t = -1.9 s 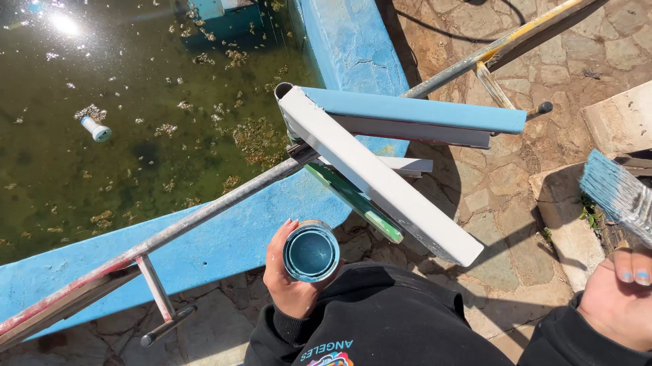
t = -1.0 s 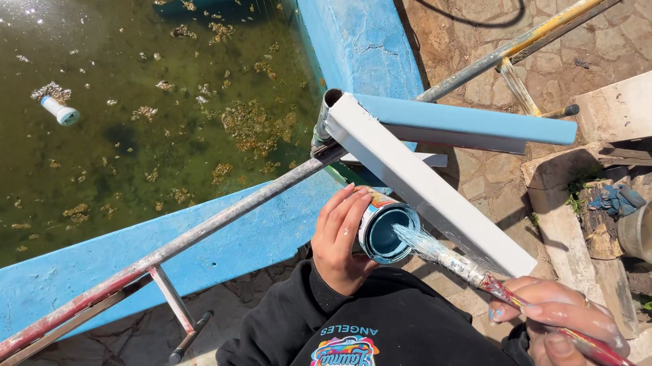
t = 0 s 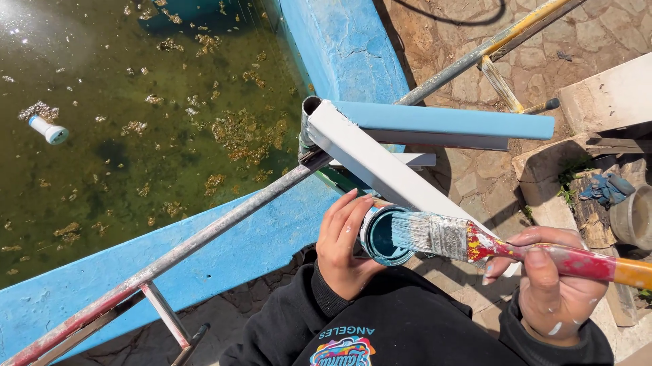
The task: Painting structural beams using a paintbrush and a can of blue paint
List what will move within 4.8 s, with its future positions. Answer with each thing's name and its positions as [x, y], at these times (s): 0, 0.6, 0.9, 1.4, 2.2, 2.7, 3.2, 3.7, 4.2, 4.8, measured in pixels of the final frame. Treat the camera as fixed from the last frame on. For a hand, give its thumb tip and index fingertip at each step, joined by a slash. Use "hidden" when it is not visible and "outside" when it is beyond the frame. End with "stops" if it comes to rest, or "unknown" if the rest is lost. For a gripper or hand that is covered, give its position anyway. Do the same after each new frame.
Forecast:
small can of blue paint: [385, 233] [371, 221] [360, 217] [350, 212] [360, 219] [387, 235] [399, 267] [427, 270] stops
paintbrush with red and yellow handle: [504, 249] [479, 260] [459, 263] [453, 259] [480, 269] [548, 240] [533, 190] [534, 186] [548, 185] [541, 190]
left hand: [402, 250]/[371, 203] [388, 243]/[355, 193] [378, 240]/[346, 189] [364, 239]/[336, 184] [376, 242]/[348, 192] [407, 251]/[370, 208] [422, 277]/[385, 245] [445, 282]/[413, 247] [450, 282]/[420, 248] [449, 278]/[417, 243]
right hand: [531, 251]/[525, 247] [505, 278]/[489, 259] [481, 287]/[464, 266] [482, 277]/[463, 274] [498, 281]/[480, 256] [550, 255]/[551, 238] [535, 198]/[536, 188] [536, 190]/[534, 181] [551, 187]/[546, 179] [547, 192]/[541, 183]

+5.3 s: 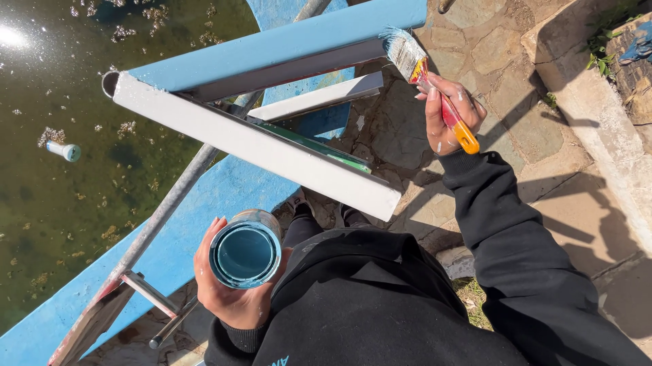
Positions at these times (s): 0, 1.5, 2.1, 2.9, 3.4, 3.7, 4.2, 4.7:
small can of blue paint: [247, 250] [242, 260] [240, 261] [236, 269] [243, 268] [241, 267] [239, 268] [237, 272]
paintbrush with red and yellow handle: [431, 89] [456, 99] [459, 90] [403, 116] [409, 108] [397, 103] [371, 116] [396, 110]
left hand: [286, 253]/[215, 232] [283, 260]/[212, 242] [280, 262]/[208, 247] [278, 266]/[205, 253] [282, 265]/[209, 250] [282, 266]/[208, 252] [280, 267]/[207, 251] [277, 268]/[205, 258]
right hand: [435, 93]/[429, 82] [460, 101]/[458, 90] [459, 93]/[458, 81] [405, 121]/[404, 104] [410, 115]/[410, 100] [399, 109]/[399, 95] [377, 122]/[373, 105] [396, 115]/[393, 102]

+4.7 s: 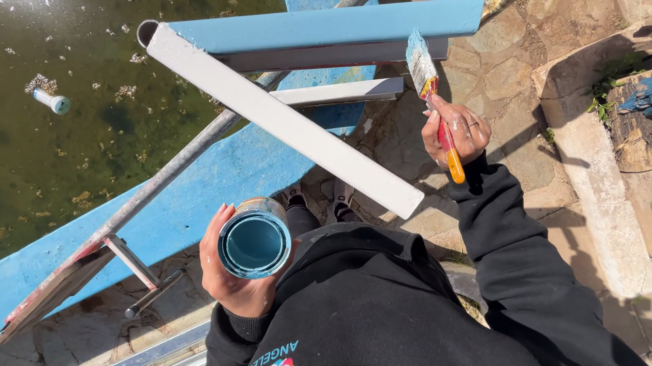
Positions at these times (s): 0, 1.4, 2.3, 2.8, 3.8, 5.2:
small can of blue paint: [255, 240] [261, 241] [264, 241] [255, 261] [252, 259] [250, 264]
paintbrush with red and yellow handle: [434, 106] [395, 104] [469, 125] [366, 100] [381, 100] [459, 160]
left hand: [294, 243]/[226, 220] [294, 250]/[231, 222] [297, 246]/[236, 218] [287, 263]/[224, 242] [268, 260]/[223, 240] [264, 270]/[218, 248]
right hand: [433, 110]/[431, 97] [402, 113]/[398, 97] [451, 139]/[457, 134] [374, 118]/[368, 106] [393, 125]/[381, 102] [472, 182]/[475, 172]

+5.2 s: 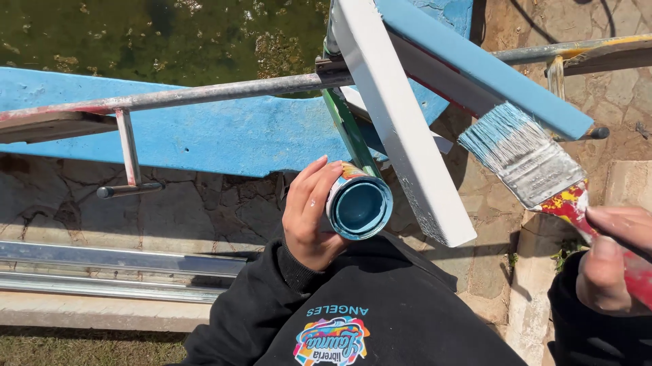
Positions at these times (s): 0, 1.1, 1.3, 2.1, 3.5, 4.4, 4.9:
small can of blue paint: [354, 201] [236, 175] [209, 171] [188, 174] [182, 149] [231, 144] [261, 160]
paintbrush with red and yellow handle: [581, 216] [335, 239] [314, 229] [272, 234] [266, 257] [450, 253] [466, 152]
left hand: [362, 214]/[337, 172] [239, 180]/[218, 143] [209, 176]/[202, 144] [173, 176]/[190, 149] [194, 163]/[161, 111] [262, 167]/[221, 112] [288, 175]/[247, 128]
right hand: [588, 235]/[583, 231] [340, 251]/[345, 232] [309, 217]/[317, 223] [265, 212]/[276, 220] [254, 288]/[263, 267] [452, 269]/[455, 258] [455, 158]/[465, 146]

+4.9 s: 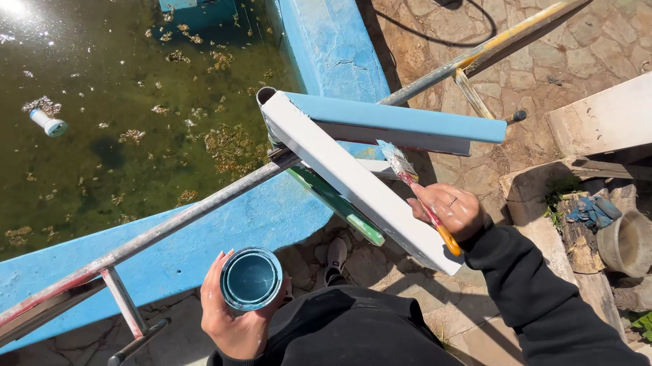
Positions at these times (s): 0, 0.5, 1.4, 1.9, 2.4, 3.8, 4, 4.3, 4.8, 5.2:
small can of blue paint: [252, 280] [269, 276] [272, 289] [274, 300] [273, 307] [276, 301] [258, 285] [248, 272] [237, 257] [219, 261]
paintbrush with red and yellow handle: [418, 193] [414, 176] [414, 164] [386, 165] [389, 162] [357, 154] [353, 148] [340, 147] [354, 148] [375, 154]
left hand: [280, 280]/[228, 258] [297, 275]/[247, 257] [298, 288]/[246, 272] [299, 294]/[245, 285] [300, 298]/[244, 294] [300, 293]/[247, 288] [282, 280]/[231, 270] unknown
right hand: [412, 200]/[415, 189] [411, 181]/[409, 168] [412, 169]/[410, 160] [389, 168]/[385, 159] [385, 162]/[384, 156] [355, 150]/[359, 150] [351, 145]/[356, 147] [334, 145]/[336, 142] [346, 144]/[350, 143] [372, 148]/[373, 149]

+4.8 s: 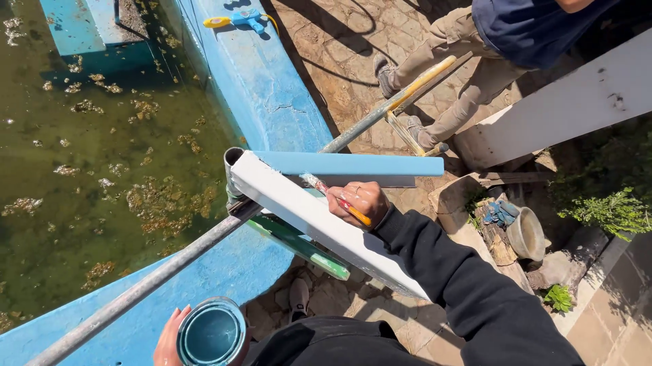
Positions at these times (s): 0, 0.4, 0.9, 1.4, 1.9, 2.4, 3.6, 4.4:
small can of blue paint: [213, 332] [214, 348] [211, 361] [213, 360] [228, 339] [247, 342] [312, 327] [345, 330]
paintbrush with red and yellow handle: [334, 198] [356, 202] [334, 190] [334, 189] [386, 184] [446, 204] [403, 213] [447, 206]
left hand: [232, 349]/[193, 305] [243, 342]/[182, 330] [239, 353]/[175, 347] [240, 351]/[176, 347] [259, 334]/[196, 324] [278, 334]/[217, 322] [337, 324]/[291, 305] [369, 329]/[326, 310]
right hand: [326, 195]/[329, 194] [353, 197]/[352, 198] [327, 188]/[328, 186] [327, 188]/[330, 188] [382, 183]/[384, 184] [442, 199]/[444, 200] [403, 215]/[404, 208] [446, 209]/[446, 201]

